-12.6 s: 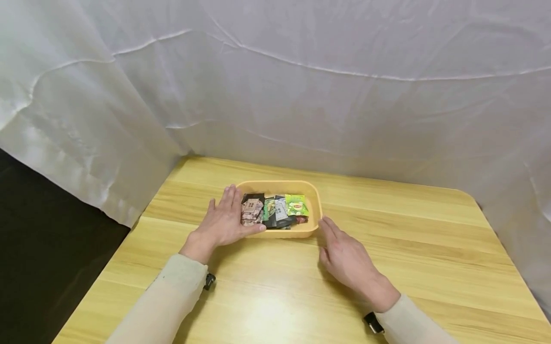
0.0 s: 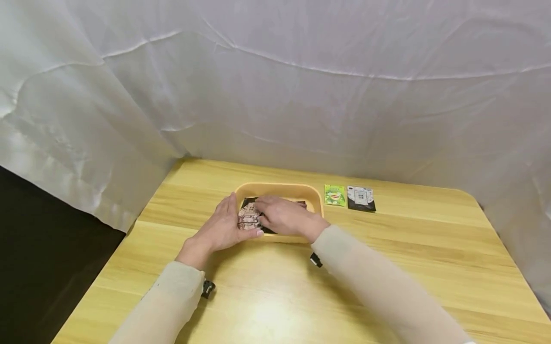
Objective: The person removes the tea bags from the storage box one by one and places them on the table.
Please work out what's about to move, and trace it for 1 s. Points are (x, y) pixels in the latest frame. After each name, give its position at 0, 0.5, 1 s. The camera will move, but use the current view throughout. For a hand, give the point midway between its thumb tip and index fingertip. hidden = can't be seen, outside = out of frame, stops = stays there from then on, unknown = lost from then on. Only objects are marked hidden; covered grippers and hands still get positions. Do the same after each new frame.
black and pink tea bag: (250, 210) (262, 211) (274, 211)
right hand: (258, 211) (268, 217) (281, 208)

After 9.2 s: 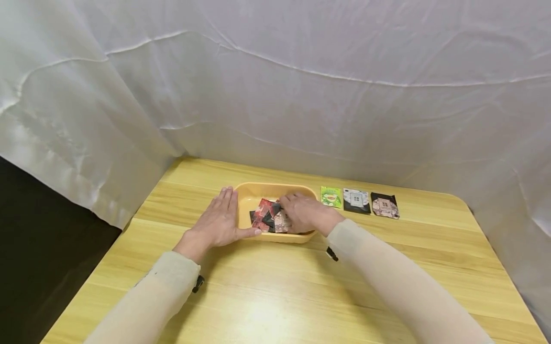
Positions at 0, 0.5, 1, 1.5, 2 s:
black and pink tea bag: (282, 220) (281, 219) (283, 217) (285, 215) (289, 211)

